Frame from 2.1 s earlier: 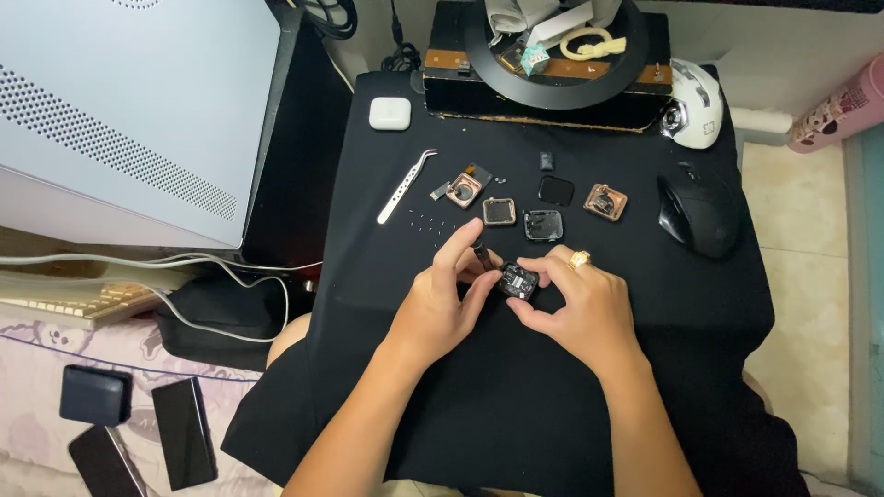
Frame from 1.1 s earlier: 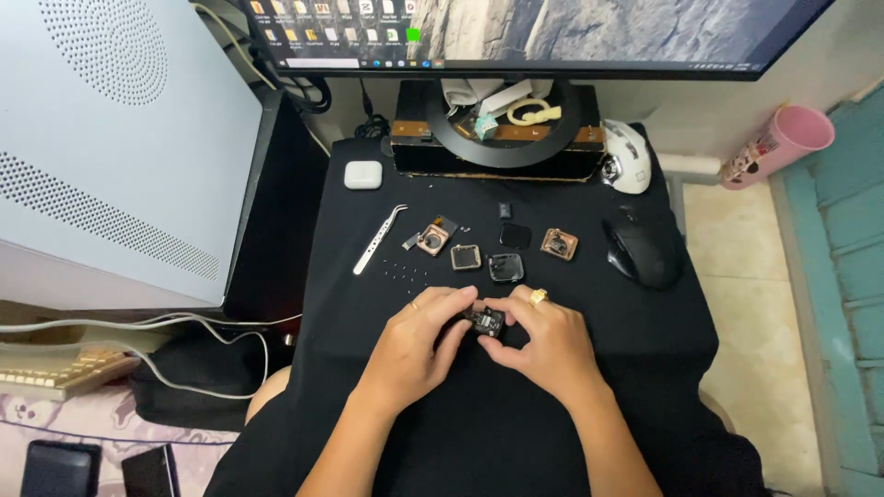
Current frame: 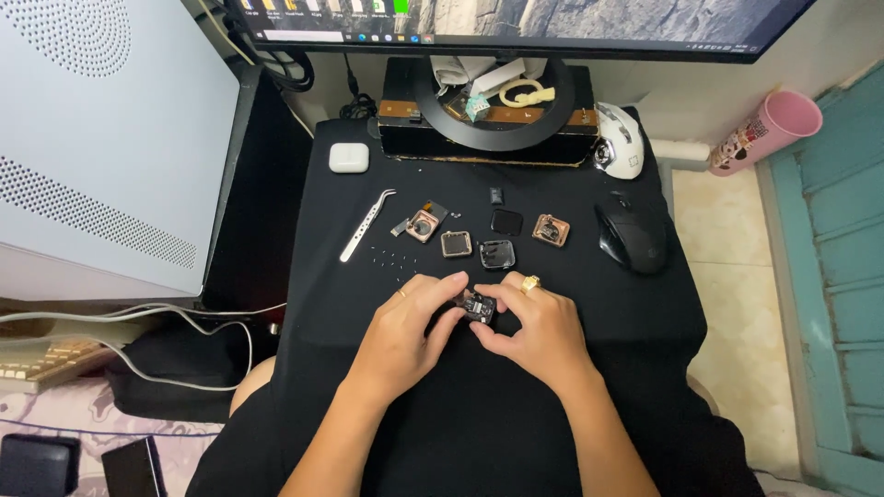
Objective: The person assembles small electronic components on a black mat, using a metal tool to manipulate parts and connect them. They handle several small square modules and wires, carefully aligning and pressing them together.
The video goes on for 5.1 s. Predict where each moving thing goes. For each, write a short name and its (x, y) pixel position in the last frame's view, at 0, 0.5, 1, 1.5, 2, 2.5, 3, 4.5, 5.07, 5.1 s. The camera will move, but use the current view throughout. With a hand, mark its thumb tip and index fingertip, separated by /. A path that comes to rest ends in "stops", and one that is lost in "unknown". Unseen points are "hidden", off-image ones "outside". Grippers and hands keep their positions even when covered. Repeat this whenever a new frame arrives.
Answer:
left hand: (458, 310)/(467, 276) (459, 311)/(466, 277) (459, 311)/(464, 277) (462, 309)/(470, 271) (460, 309)/(470, 275) (460, 309)/(461, 272) (457, 305)/(458, 265) (455, 309)/(450, 264) stops

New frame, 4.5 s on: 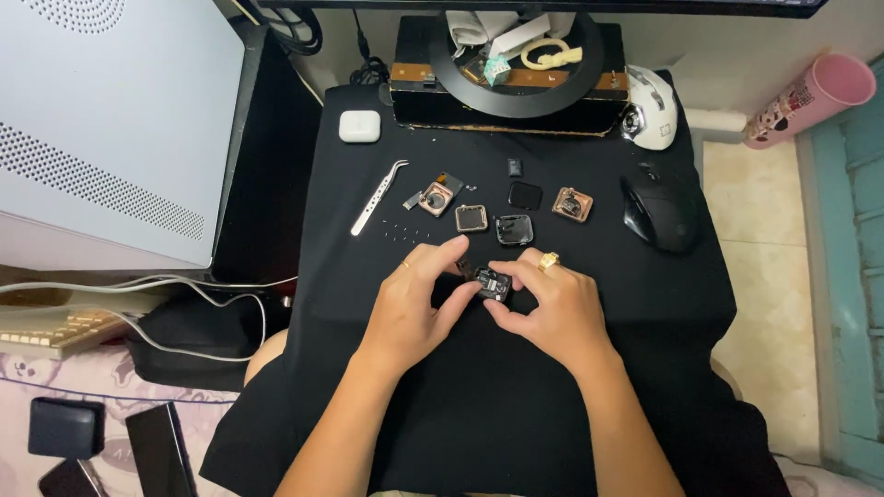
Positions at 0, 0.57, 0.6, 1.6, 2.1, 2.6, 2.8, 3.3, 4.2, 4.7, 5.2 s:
black precision screwdriver: (466, 266) (465, 268) (464, 266) (467, 269) (462, 265) (458, 270) (459, 270) (457, 267) (470, 267) (463, 265) (399, 241)
left hand: (469, 285)/(465, 239) (469, 284)/(465, 237) (469, 282)/(464, 236) (471, 285)/(471, 239) (469, 281)/(464, 232) (474, 284)/(455, 244) (472, 282)/(455, 242) (469, 281)/(451, 239) (474, 283)/(471, 243) (467, 283)/(457, 237) (411, 253)/(353, 205)

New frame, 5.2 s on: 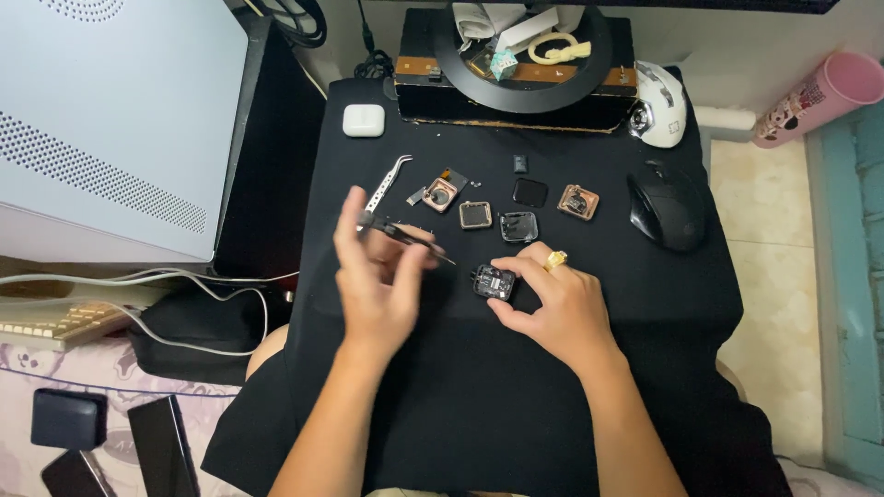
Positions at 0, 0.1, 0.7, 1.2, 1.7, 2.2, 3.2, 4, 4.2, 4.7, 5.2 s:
black precision screwdriver: (402, 236) (370, 224) (360, 223) (339, 224) (448, 252) (466, 271) (471, 270) (471, 271) (472, 271) (472, 269) (476, 277)
left hand: (414, 248)/(356, 199) (387, 232)/(352, 192) (371, 225)/(357, 205) (348, 225)/(331, 206) (455, 269)/(455, 248) (472, 280)/(475, 266) (470, 282)/(478, 265) (472, 282)/(481, 262) (472, 281)/(481, 262) (470, 275)/(481, 258) (478, 284)/(486, 267)
right hand: (495, 297)/(495, 264) (494, 297)/(494, 264) (496, 292)/(494, 261) (499, 295)/(497, 262) (501, 292)/(494, 259) (498, 288)/(494, 257) (496, 271)/(495, 263) (498, 288)/(505, 258) (565, 236)/(587, 204) (539, 241)/(538, 204) (526, 251)/(519, 206)

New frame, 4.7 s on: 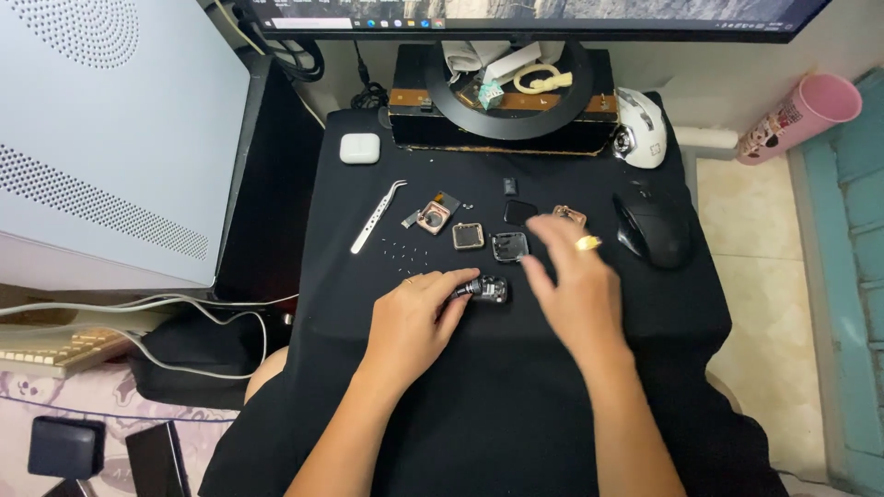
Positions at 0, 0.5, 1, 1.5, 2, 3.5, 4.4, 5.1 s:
black smartwatch body with exposed circuitry: (490, 289) (491, 288) (497, 289) (536, 242) (531, 237) stops
dark gray empty smartwatch casing: (510, 246) (510, 246) (527, 262) (564, 252) (488, 289) (484, 284) stops
black precision screwdriver: (466, 289) (469, 296) (479, 304) (516, 254) (369, 253) (430, 254) (437, 253) (437, 254)
left hand: (463, 295)/(474, 277) (471, 303)/(478, 286) (468, 309)/(482, 298) (501, 266)/(516, 249) (345, 226)/(388, 243) (458, 264)/(403, 211) (462, 264)/(418, 213) (460, 262)/(415, 213)
right hand: (529, 260)/(528, 225) (517, 270)/(509, 227) (527, 283)/(526, 235) (568, 270)/(572, 236) (489, 308)/(484, 275) (483, 293)/(485, 273) (484, 294)/(489, 296) (486, 292)/(491, 296)

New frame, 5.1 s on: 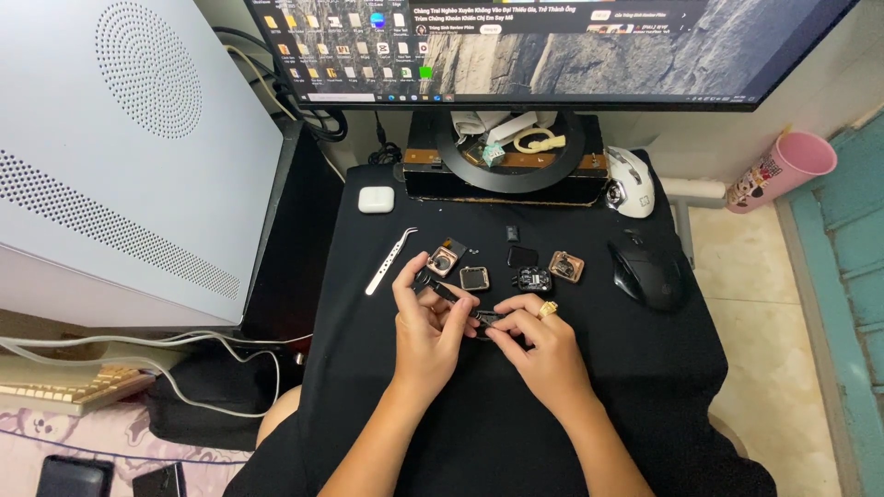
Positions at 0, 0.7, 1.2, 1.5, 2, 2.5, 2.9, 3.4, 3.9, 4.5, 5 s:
black precision screwdriver: (447, 294) (443, 295) (450, 296) (453, 295) (454, 295) (453, 295) (456, 295) (457, 296) (458, 295) (470, 298) (470, 293)
left hand: (468, 302)/(428, 257) (464, 301)/(427, 261) (467, 299)/(435, 263) (468, 300)/(445, 261) (470, 299)/(446, 260) (468, 300)/(442, 267) (470, 300)/(448, 264) (471, 302)/(450, 264) (471, 302)/(451, 265) (481, 304)/(478, 265) (471, 302)/(473, 261)
right hand: (493, 331)/(498, 334) (484, 342)/(489, 313) (484, 347)/(488, 319) (484, 346)/(494, 330) (484, 346)/(498, 332) (484, 347)/(501, 336) (485, 346)/(502, 338) (484, 346)/(503, 338) (483, 346)/(502, 337) (482, 343)/(488, 336) (483, 341)/(485, 334)

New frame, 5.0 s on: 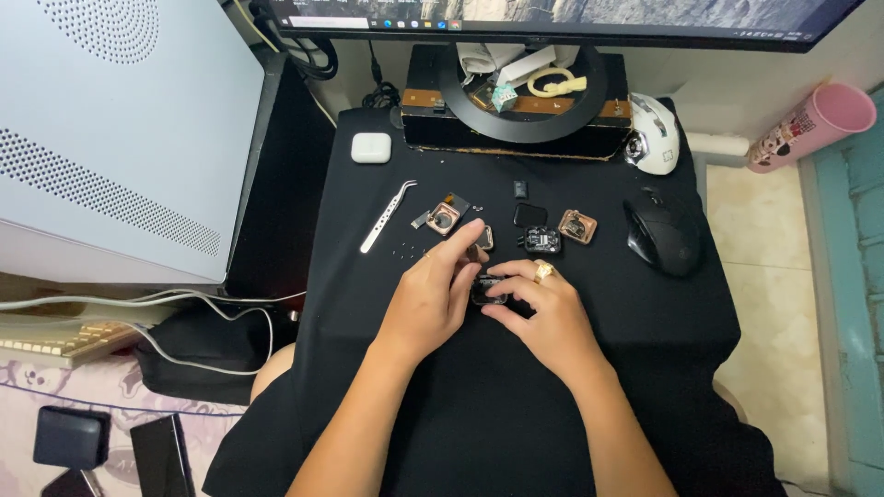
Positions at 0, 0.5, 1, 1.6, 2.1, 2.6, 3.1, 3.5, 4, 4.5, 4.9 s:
left hand: (474, 264)/(479, 220) (484, 271)/(480, 219) (476, 269)/(479, 214) (480, 269)/(494, 229) (486, 275)/(492, 228) (483, 269)/(486, 226) (479, 271)/(486, 227) (479, 270)/(488, 228) (477, 267)/(484, 223) (473, 268)/(469, 216) (468, 263)/(446, 206)
right hand: (485, 304)/(488, 297) (486, 302)/(486, 294) (487, 301)/(485, 292) (486, 301)/(488, 296) (487, 302)/(488, 294) (486, 303)/(487, 295) (488, 302)/(487, 294) (488, 304)/(487, 296) (488, 306)/(498, 291) (487, 310)/(503, 288) (487, 310)/(505, 287)

